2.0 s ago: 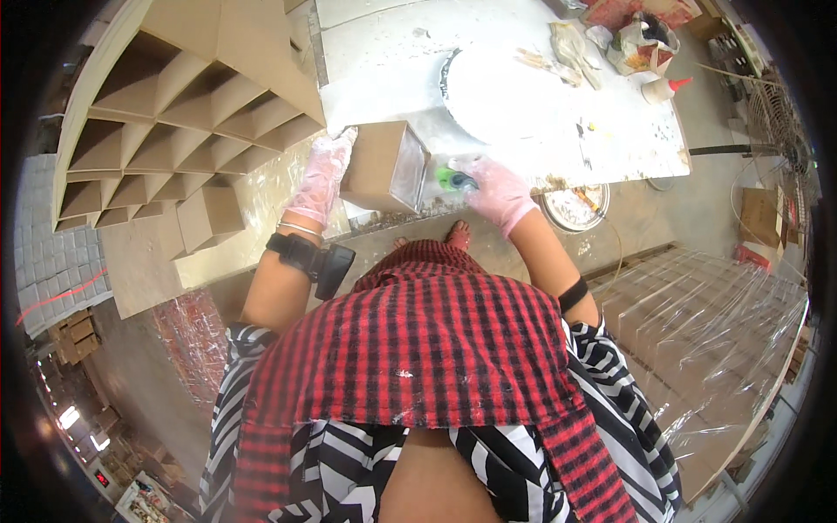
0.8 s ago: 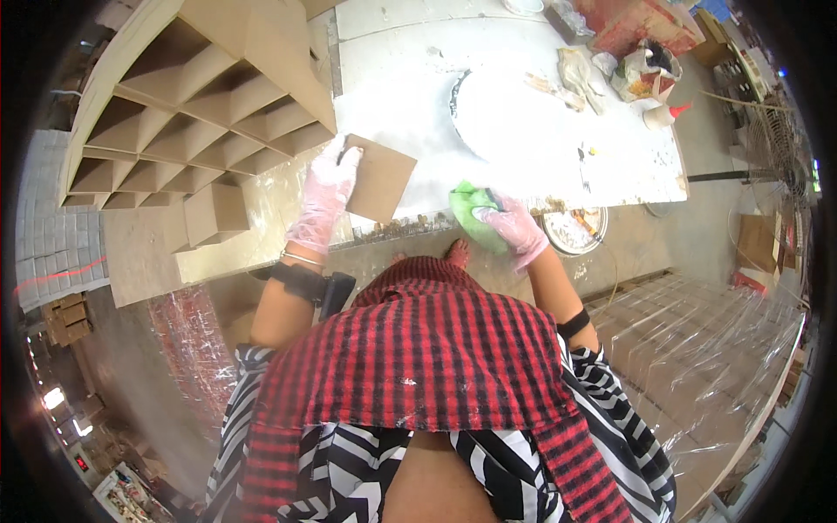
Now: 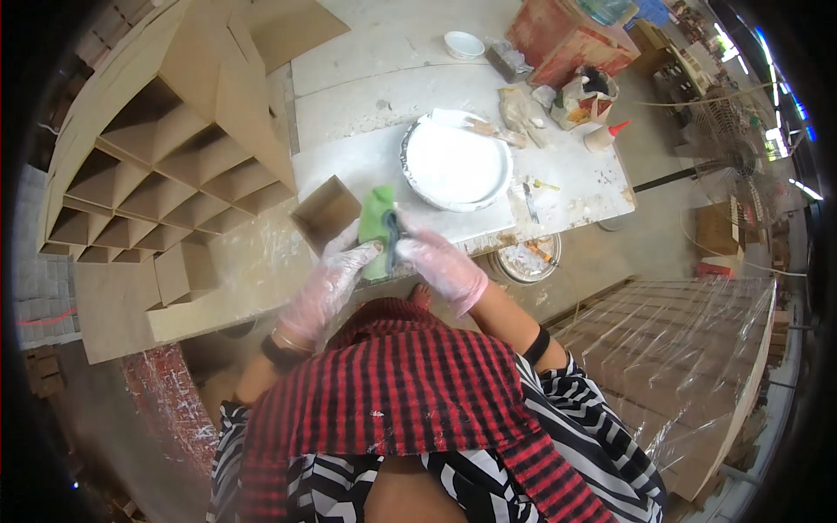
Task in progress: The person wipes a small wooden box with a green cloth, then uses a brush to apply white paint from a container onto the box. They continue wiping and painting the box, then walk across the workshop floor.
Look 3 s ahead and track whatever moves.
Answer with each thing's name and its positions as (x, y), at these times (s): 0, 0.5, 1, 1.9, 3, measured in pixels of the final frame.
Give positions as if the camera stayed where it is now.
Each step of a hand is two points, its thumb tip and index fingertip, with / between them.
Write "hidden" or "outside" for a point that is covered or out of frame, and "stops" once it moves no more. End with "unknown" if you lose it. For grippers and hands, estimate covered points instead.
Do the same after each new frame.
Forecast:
green cloth: (379, 233) (312, 251) (347, 266) (281, 285) (295, 275)
wooden-handled paint brush: (479, 127) (479, 127) (490, 122) (463, 170) (471, 163)
left hand: (379, 243)/(383, 214) (312, 267)/(310, 232) (354, 280)/(339, 255) (283, 300)/(277, 276) (295, 288)/(292, 266)
right hand: (404, 243)/(394, 214) (530, 138)/(528, 143) (532, 126)/(530, 117) (482, 168)/(478, 156) (493, 162)/(488, 152)

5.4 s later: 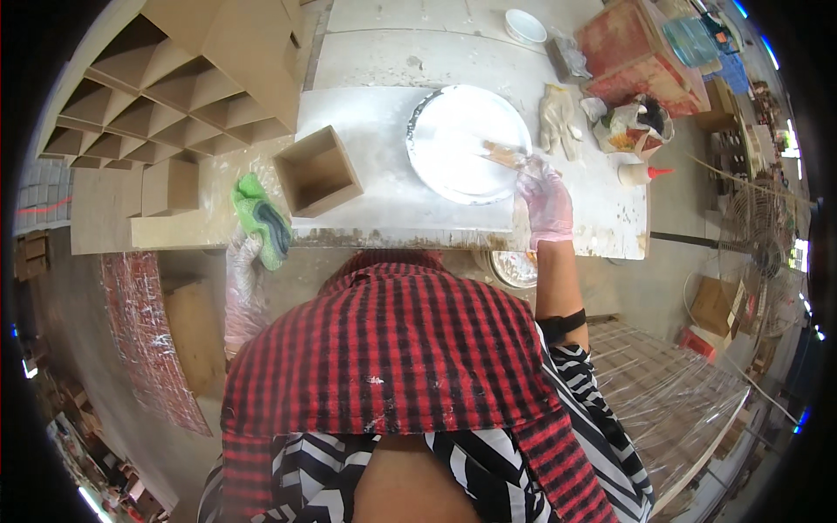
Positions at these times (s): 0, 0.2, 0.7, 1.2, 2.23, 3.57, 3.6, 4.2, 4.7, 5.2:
wooden-handled paint brush: (497, 153) (509, 146) (534, 138) (539, 134) (470, 131) (470, 146) (469, 151) (512, 149) (476, 172) (461, 153)
right hand: (547, 165)/(533, 157) (563, 163)/(548, 153) (594, 164)/(581, 150) (601, 164)/(588, 146) (480, 149)/(472, 130) (481, 166)/(483, 148) (481, 170)/(481, 152) (529, 163)/(534, 149) (491, 184)/(487, 167) (479, 151)/(481, 138)

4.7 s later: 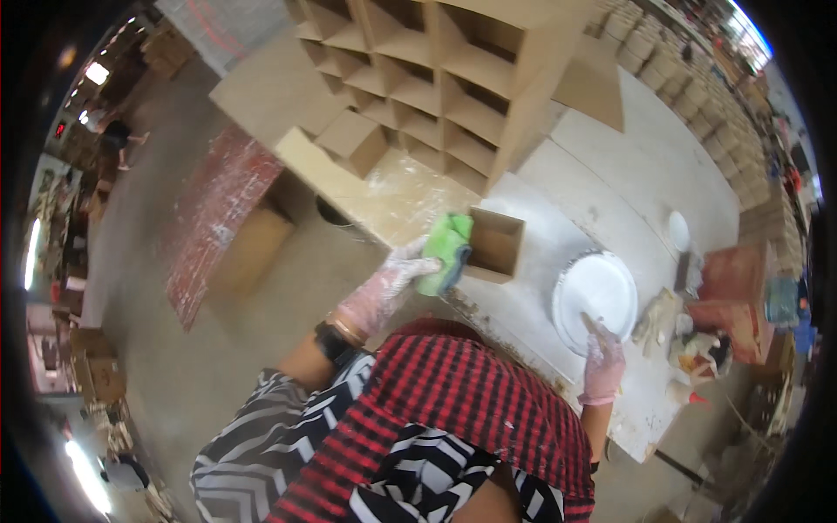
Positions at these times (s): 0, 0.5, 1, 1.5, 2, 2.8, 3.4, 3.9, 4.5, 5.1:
green cloth: (446, 254) (444, 249) (435, 249) (435, 248) (441, 248) (437, 249) (430, 249) (437, 252) stops
wooden-handled paint brush: (590, 324) (590, 305) (618, 285) (619, 330) (597, 303) (599, 333) (617, 303) (591, 324) (621, 295) (603, 342)
left hand: (438, 263)/(451, 244) (438, 260)/(448, 242) (429, 257)/(440, 245) (427, 254)/(439, 243) (433, 257)/(444, 242) (429, 257)/(439, 241) (420, 256)/(431, 241) (429, 259)/(440, 243) (428, 259)/(439, 245) (434, 259)/(446, 244)
right hand: (594, 339)/(599, 325) (602, 311)/(608, 302) (630, 293)/(634, 286) (623, 348)/(630, 337) (608, 319)/(614, 310) (603, 351)/(611, 339) (620, 318)/(627, 310) (595, 342)/(605, 327) (624, 307)/(631, 298) (610, 356)/(618, 348)

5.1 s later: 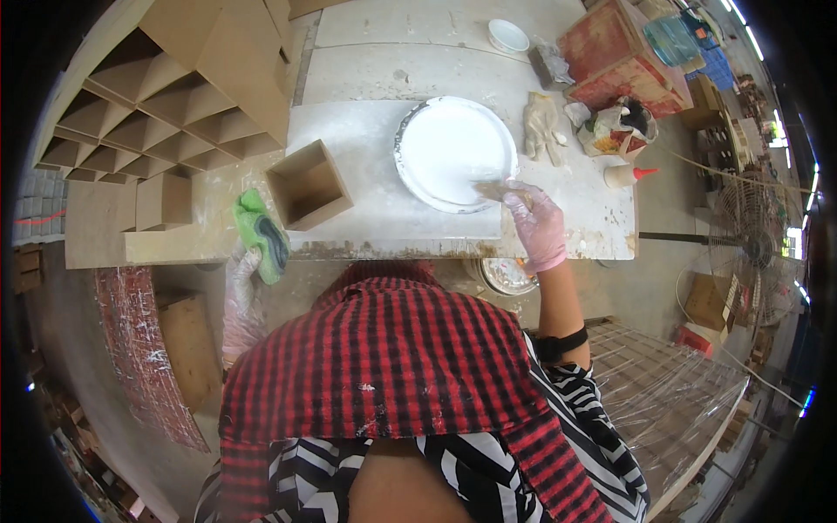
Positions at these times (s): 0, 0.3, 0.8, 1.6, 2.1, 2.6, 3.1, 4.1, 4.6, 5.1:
wooden-handled paint brush: (490, 188) (455, 165) (493, 154) (458, 148) (485, 177) (503, 165) (516, 158) (546, 178) (541, 168) (507, 126)
right hand: (507, 197)/(511, 184) (477, 171)/(480, 159) (506, 169)/(508, 154) (477, 155)/(479, 143) (500, 190)/(504, 175) (544, 186)/(544, 168) (561, 181)/(559, 166) (583, 200)/(579, 189) (584, 192)/(576, 180) (545, 149)/(538, 146)

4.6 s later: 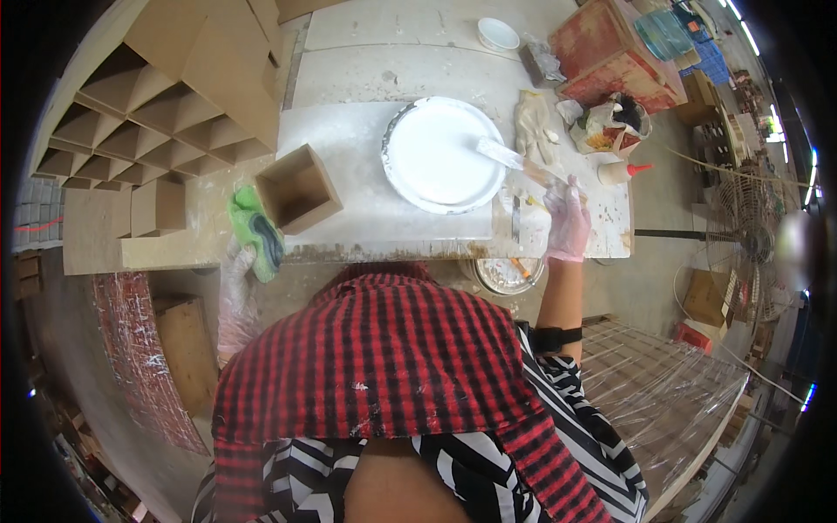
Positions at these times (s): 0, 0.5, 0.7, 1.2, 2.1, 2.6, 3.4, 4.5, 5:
small wooden box: (298, 190) (298, 190) (298, 190) (298, 190) (298, 190) (297, 184) (316, 191) (324, 191) (333, 191)
green cloth: (256, 231) (252, 241) (253, 243) (267, 222) (463, 159) (452, 166) (511, 165) (333, 207) (322, 149)
wooden-handled paint brush: (528, 166) (495, 124) (489, 121) (481, 123) stops
left hand: (250, 247)/(258, 220) (249, 257)/(253, 230) (248, 258)/(252, 231) (261, 237)/(270, 206) (325, 208)/(301, 159) (320, 213)/(322, 195) (303, 211)/(298, 188) (327, 235)/(328, 223) (334, 232)/(338, 226)
right hand: (575, 189)/(568, 178) (536, 147)/(528, 144) (528, 140)/(520, 140) (564, 165)/(553, 159) (464, 146)/(462, 136) (457, 164)/(462, 156) (523, 152)/(502, 145) (356, 199)/(329, 183) (336, 163)/(314, 143)

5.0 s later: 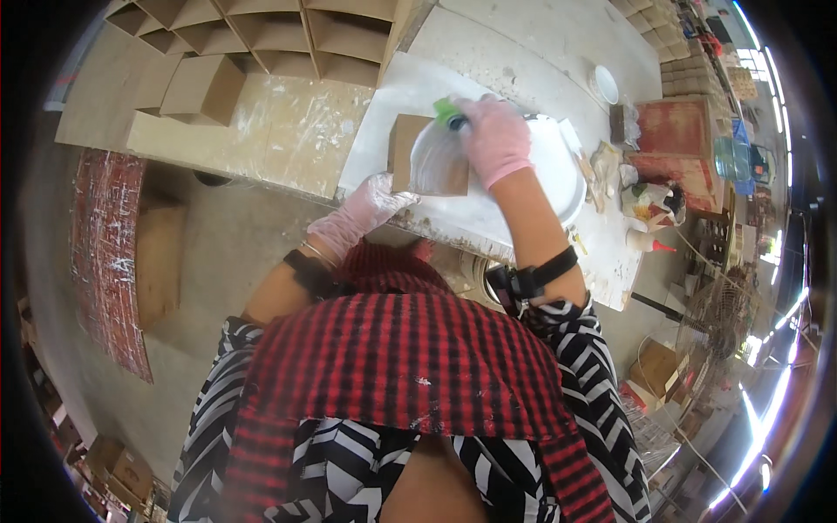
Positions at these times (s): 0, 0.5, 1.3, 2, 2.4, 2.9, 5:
small wooden box: (429, 156) (426, 146) (431, 156) (431, 156) (431, 153) (431, 160) (426, 120)
green cloth: (450, 114) (397, 156) (430, 202) (437, 188) (403, 192) (413, 108) (520, 163)
left hand: (414, 197)/(416, 192) (420, 191)/(423, 179) (412, 198)/(411, 192) (414, 198)/(414, 195) (407, 199)/(412, 191) (412, 204)/(420, 191) (388, 76)/(431, 83)
right hand: (458, 135)/(445, 103) (417, 167)/(406, 147) (455, 200)/(436, 190) (467, 177)/(445, 164) (417, 177)/(395, 166) (432, 115)/(406, 101) (537, 159)/(524, 137)

